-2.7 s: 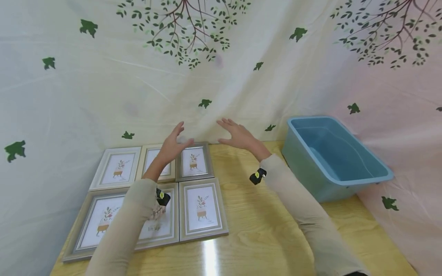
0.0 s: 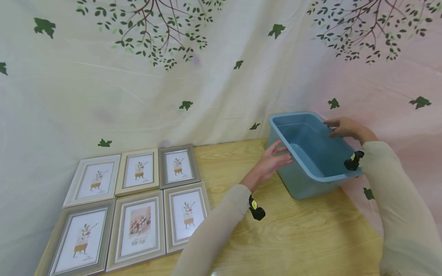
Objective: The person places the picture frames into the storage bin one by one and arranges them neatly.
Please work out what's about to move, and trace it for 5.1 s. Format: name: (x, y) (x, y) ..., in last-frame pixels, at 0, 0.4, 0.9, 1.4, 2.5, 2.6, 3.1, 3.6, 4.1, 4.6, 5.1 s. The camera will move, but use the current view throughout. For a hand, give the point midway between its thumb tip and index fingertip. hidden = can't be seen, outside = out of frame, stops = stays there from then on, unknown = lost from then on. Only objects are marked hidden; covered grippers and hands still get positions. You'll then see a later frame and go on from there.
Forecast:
blue plastic storage bin: (314, 155) (307, 156) (293, 157) (277, 157) (243, 160) (242, 161) (239, 163) stops
left hand: (285, 148) (277, 148) (263, 145) (246, 145) (208, 149) (207, 150) (203, 151) (203, 150) (185, 149) (123, 151) (83, 164)
right hand: (327, 130) (323, 132) (311, 134) (297, 136) (267, 139) (266, 139) (262, 140) stops

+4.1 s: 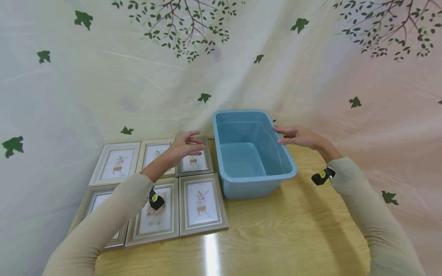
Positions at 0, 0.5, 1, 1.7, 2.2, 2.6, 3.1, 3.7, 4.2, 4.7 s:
white picture frame: (116, 163) (116, 163) (116, 163) (116, 163) (117, 163) (117, 163) (115, 162) (115, 157) (115, 154) (114, 148)
left hand: (202, 139) (145, 137) (109, 147) (99, 159) (102, 162) (101, 163) (99, 160) (101, 147) (100, 143) (95, 139)

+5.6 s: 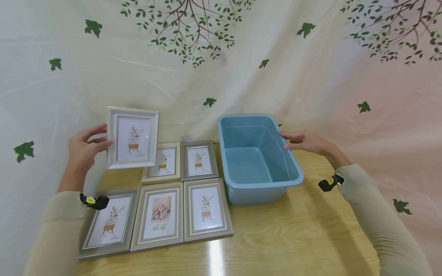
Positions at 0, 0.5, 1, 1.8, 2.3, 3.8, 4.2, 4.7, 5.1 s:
white picture frame: (133, 138) (155, 124) (182, 109) (231, 95) (252, 100) (251, 124) (251, 125) stops
left hand: (111, 132) (134, 119) (160, 104) (210, 88) (232, 93) (239, 114) stops

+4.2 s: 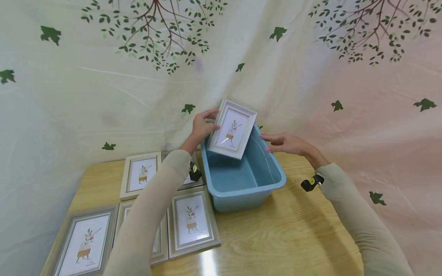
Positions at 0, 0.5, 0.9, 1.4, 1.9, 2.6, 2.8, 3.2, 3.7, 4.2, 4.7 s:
white picture frame: (232, 130) (232, 131) (232, 132) (230, 138) stops

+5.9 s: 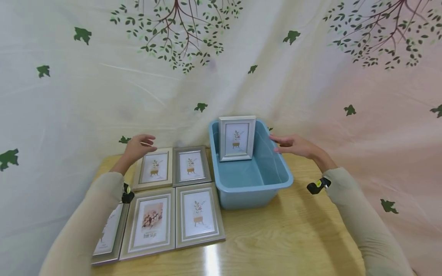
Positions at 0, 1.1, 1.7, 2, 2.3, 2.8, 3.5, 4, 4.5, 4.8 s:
left hand: (156, 143) (140, 160) (143, 163) (142, 163) (142, 162) (142, 160) (142, 159) (142, 157) stops

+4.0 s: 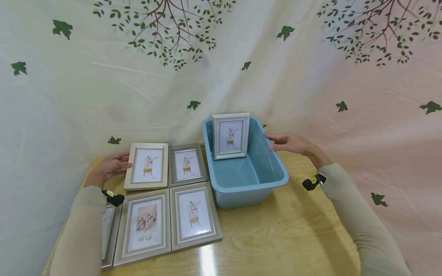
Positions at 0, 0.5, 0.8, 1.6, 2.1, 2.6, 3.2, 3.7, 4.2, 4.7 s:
cream picture frame: (147, 166) (146, 164) (146, 163) (147, 160) (145, 157) (146, 149) (150, 135) (162, 119) (191, 107) (222, 107)
left hand: (133, 158) (131, 157) (130, 156) (129, 152) (126, 150) (125, 142) (129, 130) (139, 114) (168, 102) (200, 100)

